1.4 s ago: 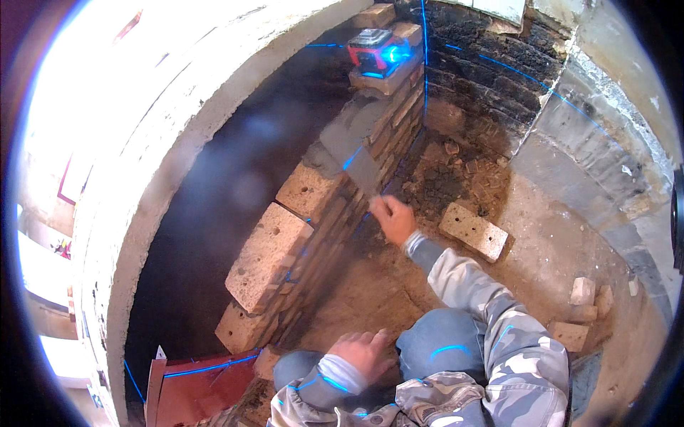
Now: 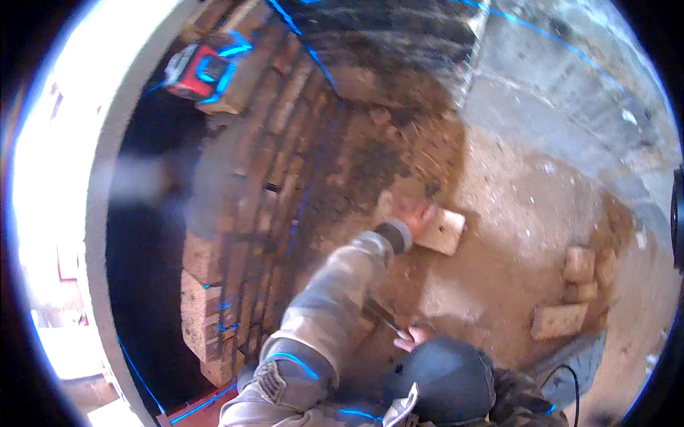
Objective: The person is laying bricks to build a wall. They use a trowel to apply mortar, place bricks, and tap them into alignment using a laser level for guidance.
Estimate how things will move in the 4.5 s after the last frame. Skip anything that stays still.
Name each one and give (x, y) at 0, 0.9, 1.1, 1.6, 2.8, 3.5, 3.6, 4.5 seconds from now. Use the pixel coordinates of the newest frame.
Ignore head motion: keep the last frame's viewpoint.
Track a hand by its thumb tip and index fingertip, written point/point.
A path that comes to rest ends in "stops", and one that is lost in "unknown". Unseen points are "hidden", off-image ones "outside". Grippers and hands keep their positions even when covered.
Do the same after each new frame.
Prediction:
perforated tan brick: (427, 224) (188, 179) (193, 169) (198, 165) (196, 178) (186, 192) stops
cleaver-shaped brick trowel with wooden handle: (385, 317) (378, 303) (379, 304) (381, 307) (350, 179) (295, 122) (292, 127) (225, 107)
left hand: (420, 225)/(431, 207) (205, 194)/(172, 169) (208, 182)/(176, 161) (215, 174)/(177, 147) (197, 203)/(185, 195) (195, 205)/(185, 199) stops
right hand: (393, 341)/(408, 344) (402, 338)/(410, 338) (403, 341)/(411, 339) (400, 339)/(410, 333) (375, 235)/(385, 228) (341, 160)/(340, 140) (339, 164)/(338, 144) (288, 119)/(282, 102)

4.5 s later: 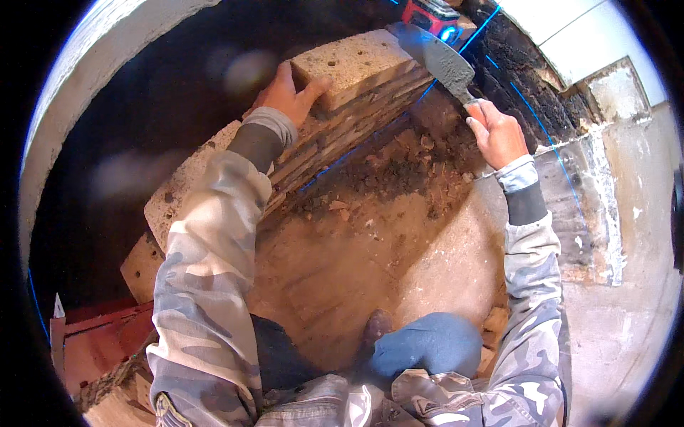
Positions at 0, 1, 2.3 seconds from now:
cleaver-shaped brick trowel with wooden handle: (441, 66) (427, 125) (317, 289)
left hand: (326, 83)/(283, 66) (316, 82)/(283, 64) (353, 273)/(351, 261)
right hand: (474, 119)/(478, 109) (435, 130)/(415, 149) outside

